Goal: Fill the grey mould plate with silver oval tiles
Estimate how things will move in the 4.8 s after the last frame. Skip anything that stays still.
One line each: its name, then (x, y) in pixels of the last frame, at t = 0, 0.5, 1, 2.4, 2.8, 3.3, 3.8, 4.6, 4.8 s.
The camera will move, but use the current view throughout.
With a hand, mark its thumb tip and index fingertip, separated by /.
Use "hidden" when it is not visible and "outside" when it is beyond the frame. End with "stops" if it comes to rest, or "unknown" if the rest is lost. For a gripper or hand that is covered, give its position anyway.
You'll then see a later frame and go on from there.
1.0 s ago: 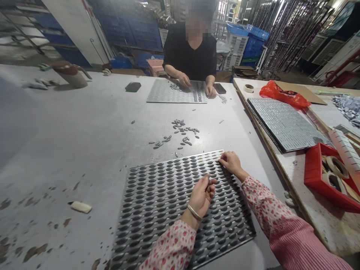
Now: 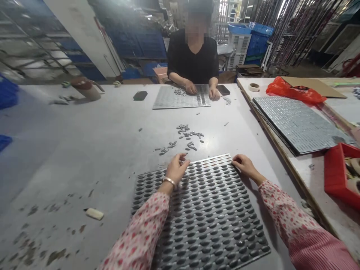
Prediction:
handful of silver oval tiles: (200, 166) (189, 151) (180, 139) (198, 196) (206, 194) (205, 195) (204, 192) (202, 192) (205, 192)
left hand: (190, 161)/(187, 157) (203, 145)/(200, 135) (185, 129)/(185, 129) (194, 187)/(196, 184) (202, 185)/(209, 186) (205, 185)/(207, 181) (204, 181)/(207, 179) (202, 181)/(203, 178) (206, 181)/(206, 180)
right hand: (232, 161)/(233, 162) (235, 166)/(234, 166) (235, 165)/(234, 167) (211, 163)/(209, 163) (210, 165)/(211, 165) (212, 158)/(211, 160) (209, 161)/(211, 162) (211, 157)/(209, 157) (210, 159)/(208, 160)

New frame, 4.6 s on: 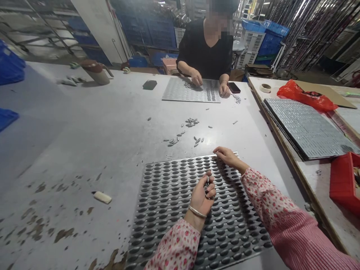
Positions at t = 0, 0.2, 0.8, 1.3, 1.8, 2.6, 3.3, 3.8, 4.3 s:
handful of silver oval tiles: (207, 187) (211, 187) (210, 187) (212, 177) (211, 184) (211, 183) (214, 184) (213, 183) (216, 186)
left hand: (208, 176)/(209, 173) (211, 176)/(211, 176) (211, 175)/(212, 175) (210, 169)/(211, 171) (213, 175)/(214, 174) (212, 174)/(215, 171) (213, 173)/(214, 175) (211, 173)/(213, 172) (213, 177)/(217, 176)
right hand: (217, 154)/(214, 153) (215, 155)/(213, 156) (214, 156)/(213, 156) (214, 170)/(212, 169) (221, 155)/(219, 155) (222, 157)/(221, 157) (222, 156)/(221, 157) (219, 164)/(220, 167) (221, 159)/(224, 161)

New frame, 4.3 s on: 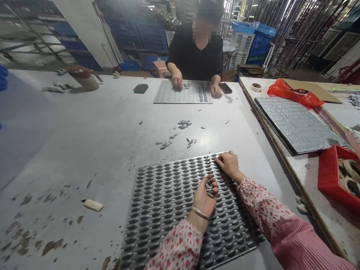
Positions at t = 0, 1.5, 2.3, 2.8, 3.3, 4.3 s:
handful of silver oval tiles: (210, 186) (214, 187) (216, 185) (217, 186) (213, 183) (217, 181)
left hand: (208, 177)/(211, 176) (213, 178)/(215, 176) (216, 176)/(218, 175) (219, 179)/(220, 173) (213, 175)/(215, 172) (216, 174)/(217, 172)
right hand: (216, 159)/(219, 161) (221, 158)/(221, 159) (230, 155)/(230, 157) (230, 155)/(230, 157) (222, 156)/(221, 159) (228, 157)/(227, 158)

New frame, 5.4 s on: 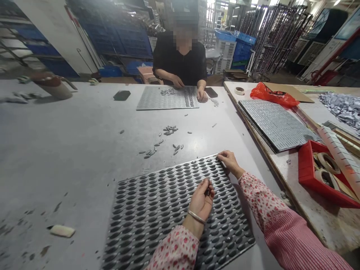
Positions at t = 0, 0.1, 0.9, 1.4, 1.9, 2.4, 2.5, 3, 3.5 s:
left hand: (207, 182)/(207, 181) (208, 182)/(207, 181) (205, 175)/(206, 177) (204, 182)/(203, 178) (203, 185)/(204, 182) (203, 186)/(205, 185) (204, 187)/(205, 186) (206, 186)/(207, 182) (204, 182)/(206, 177)
right hand: (219, 156)/(218, 156) (218, 156)/(218, 157) (209, 175)/(209, 173) (212, 153)/(209, 152) (209, 164)/(207, 162) (212, 155)/(211, 155) (212, 156)/(210, 156) (211, 157)/(209, 157) (206, 184)/(204, 183)

